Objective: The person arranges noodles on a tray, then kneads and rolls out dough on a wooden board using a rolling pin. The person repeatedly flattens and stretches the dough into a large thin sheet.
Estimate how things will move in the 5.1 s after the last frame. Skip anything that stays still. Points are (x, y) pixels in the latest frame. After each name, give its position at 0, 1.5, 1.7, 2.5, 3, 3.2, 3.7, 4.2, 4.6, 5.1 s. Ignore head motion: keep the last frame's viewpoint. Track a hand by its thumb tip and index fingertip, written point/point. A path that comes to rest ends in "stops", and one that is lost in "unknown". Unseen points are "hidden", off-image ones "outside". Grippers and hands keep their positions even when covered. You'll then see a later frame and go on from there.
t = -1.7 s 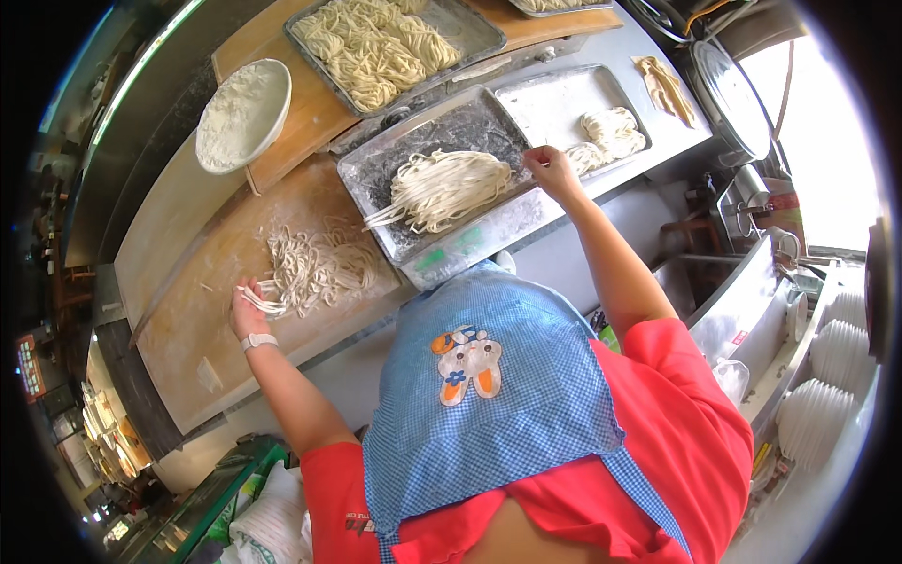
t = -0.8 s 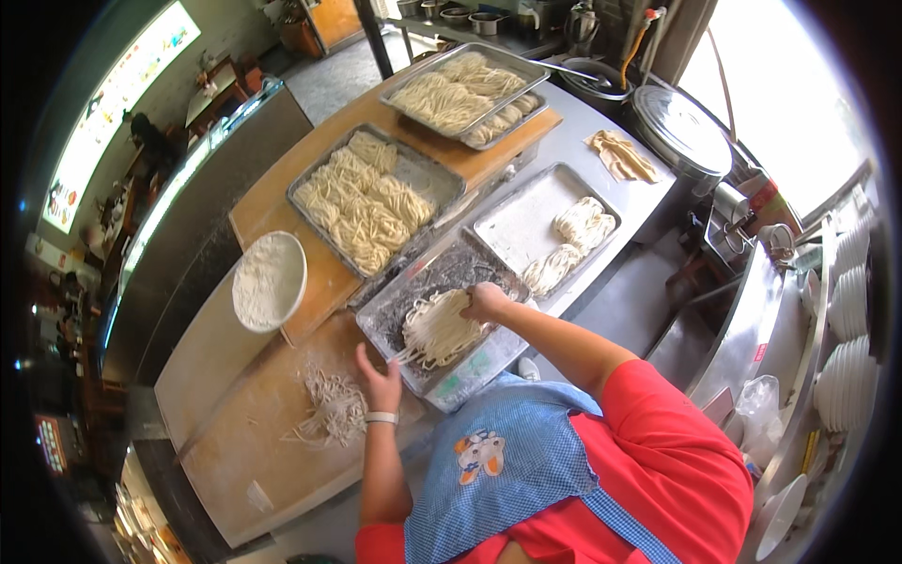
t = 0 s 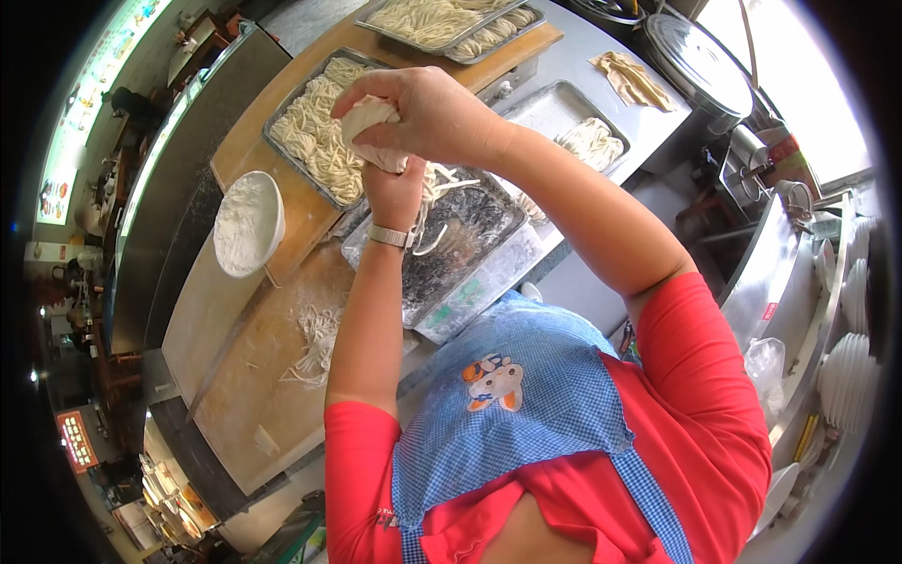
bundle of white noodles: (383, 144) (501, 184) (535, 155) (529, 170) (524, 184) stops
bundle of long white noodles: (317, 343) (317, 343) (317, 343) (317, 343) (317, 343) (346, 340) (363, 317) (353, 329) (248, 377) (314, 349)
small clump of cut noodle strips: (266, 441) (266, 441) (266, 441) (266, 441) (266, 441) (266, 441) (269, 429) (282, 401) (278, 405) (268, 405)
left hand: (418, 152)/(403, 140) (487, 212)/(479, 187) (523, 182)/(512, 160) (543, 203)/(542, 190) (362, 368)/(357, 363) (316, 412)/(304, 411) (288, 415)/(271, 424) (298, 392)/(288, 394) (283, 395)/(280, 390) (285, 396)/(284, 390)
right hand: (363, 145)/(343, 119) (517, 195)/(503, 179) (548, 165)/(532, 149) (552, 169)/(536, 138) (400, 337)/(382, 326) (413, 331)/(402, 314) (400, 309)/(409, 277) (379, 302)/(372, 281) (232, 350)/(217, 339) (326, 324)/(323, 303)

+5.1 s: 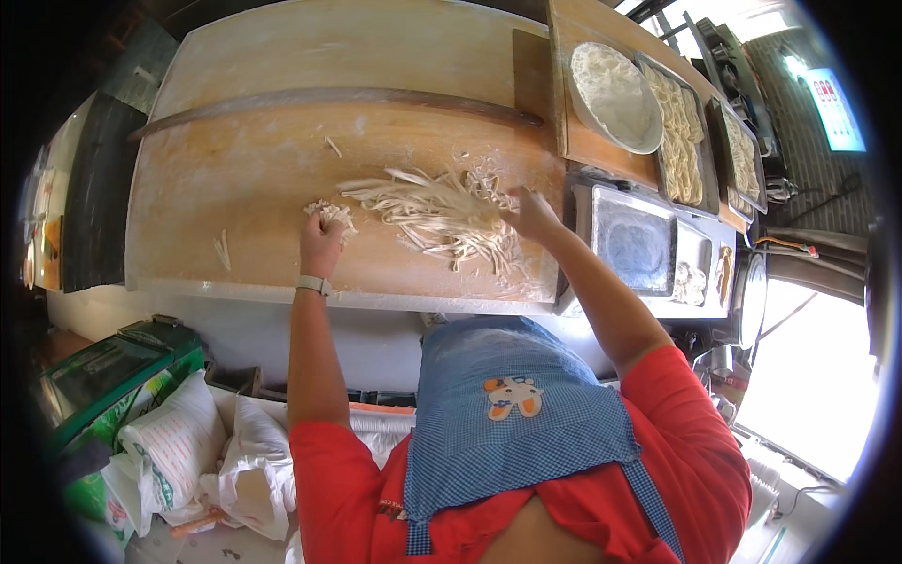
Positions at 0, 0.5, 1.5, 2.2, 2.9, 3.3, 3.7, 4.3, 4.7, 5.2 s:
bundle of long white noodles: (448, 211) (429, 220) (524, 174) (748, 289) (793, 289) (716, 305) (733, 318) stops
small clump of cut noodle strips: (333, 217) (364, 218) hidden hidden hidden hidden hidden hidden hidden hidden
pile of short noodle scraps: hidden hidden (440, 233) (475, 239) (469, 233) (482, 225) (471, 229) (697, 324) (697, 324) (470, 224)
left hand: (339, 221)/(340, 212) (374, 217)/(373, 207) (399, 219)/(384, 194) (413, 212)/(396, 187) (483, 229)/(489, 198) (453, 234)/(456, 205) (415, 218)/(411, 219) (534, 160)/(534, 153) (654, 241)/(655, 231) (473, 231)/(470, 212)
right hand: (499, 208)/(508, 188) (437, 232)/(438, 223) (515, 194)/(518, 157) (619, 186)/(602, 139) (829, 253)/(824, 226) (643, 248)/(640, 234) (652, 269)/(649, 265) (653, 273)/(649, 269) (619, 252)/(624, 224) (646, 275)/(648, 269)

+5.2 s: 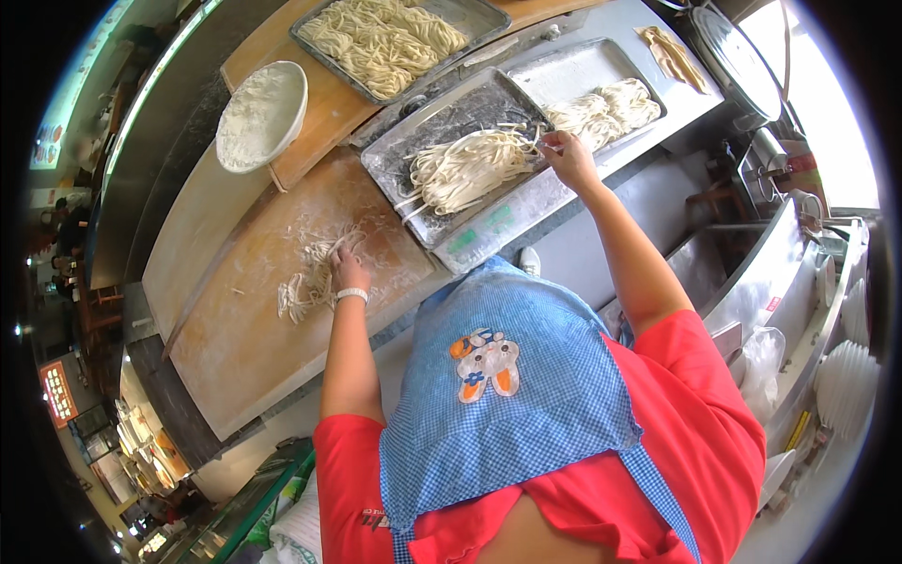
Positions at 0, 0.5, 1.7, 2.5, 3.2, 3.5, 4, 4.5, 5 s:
bundle of long white noodles: (468, 168) (468, 168) (468, 168) (466, 165) (466, 123) (490, 46) (500, 116) (497, 133) (508, 156)
left hand: (361, 256)/(347, 245) (317, 258)/(319, 256) (346, 212)/(347, 203) (394, 205)/(398, 200) (473, 143)/(389, 85) (485, 80)/(442, 40) (476, 150)/(454, 127) (487, 182)/(441, 138) (477, 197)/(470, 168)
right hand: (543, 149)/(545, 140) (542, 153)/(543, 147) (468, 173)/(459, 156) (492, 140)/(519, 135) (426, 137)/(410, 89) (434, 63)/(415, 26) (476, 119)/(467, 105) (521, 166)/(504, 115) (498, 172)/(486, 164)

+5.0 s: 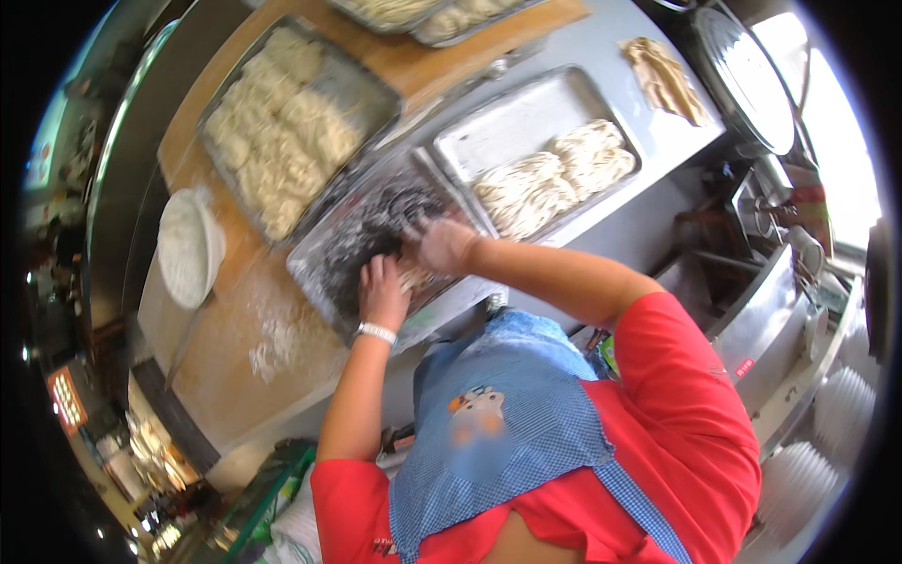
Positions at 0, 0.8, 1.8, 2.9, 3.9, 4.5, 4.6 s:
bundle of long white noodles: (419, 268) (579, 148) (581, 118) stops
pile of short noodle scraps: (285, 343) (285, 343) (280, 346) (266, 336) (285, 344) (284, 311) (282, 311)
left hand: (406, 285)/(395, 257) (549, 142)/(551, 114) (302, 336)/(278, 329) (257, 347)/(256, 339) (285, 351)/(267, 337) (287, 333)/(277, 321) (286, 334)/(278, 322)
right hand: (425, 259)/(416, 246) (586, 113)/(579, 105) (427, 268)/(408, 256) (254, 346)/(252, 334) (269, 339)/(260, 329) (300, 330)/(282, 309) (298, 330)/(283, 310)

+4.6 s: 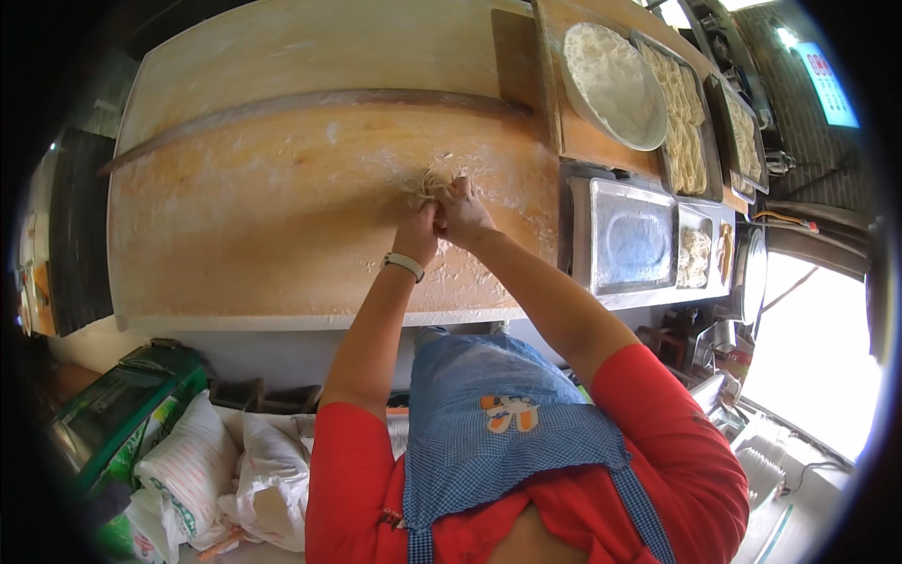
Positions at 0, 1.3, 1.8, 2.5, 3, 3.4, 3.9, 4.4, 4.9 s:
pile of short noodle scraps: (434, 193) (633, 240) stops
large steel basin lid: hidden hidden hidden hidden hidden (490, 514) (490, 514) (475, 522) outside
left hand: (435, 220)/(438, 201) (409, 200)/(393, 167) (484, 201)/(479, 169) (372, 227)/(355, 214) (555, 237)/(553, 213) (662, 290)/(658, 274) (530, 282)/(532, 281) (533, 339)/(533, 336) (504, 425)/(503, 422)
right hand: (437, 227)/(437, 194) (638, 309)/(652, 293) (635, 337)/(645, 320) (628, 320)/(635, 304) (655, 270)/(665, 255) (597, 303)/(603, 295) (484, 450)/(482, 446) (458, 466)/(455, 465) (464, 547)/(458, 556)

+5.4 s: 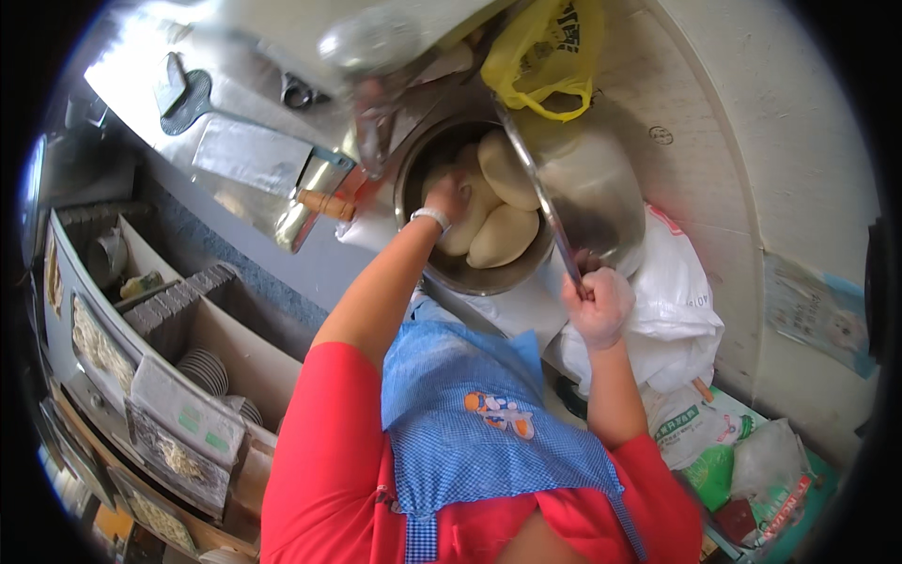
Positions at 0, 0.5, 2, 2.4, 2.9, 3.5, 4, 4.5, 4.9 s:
large steel basin lid: (578, 195) (623, 155) (582, 170) (537, 204) (465, 267) (476, 238) (457, 238) stops
lump of dough: (503, 235) hidden hidden (488, 231) (368, 365) (368, 462) (430, 460) (462, 517) (458, 540)
left hand: (467, 188)/(464, 173) (481, 151)/(473, 145) (528, 218)/(519, 202) (495, 237)/(464, 215) (376, 387)/(335, 371) (380, 477)/(354, 477) (443, 470)/(423, 479) (472, 529)/(458, 535) (487, 529)/(474, 533)
right hand: (566, 274)/(586, 292) (548, 288)/(568, 299) (545, 284)/(566, 296) (537, 269)/(558, 278) (455, 302)/(458, 298) (448, 265)/(452, 263) (426, 287)/(424, 281) (402, 304)/(397, 295) (430, 417)/(421, 414)

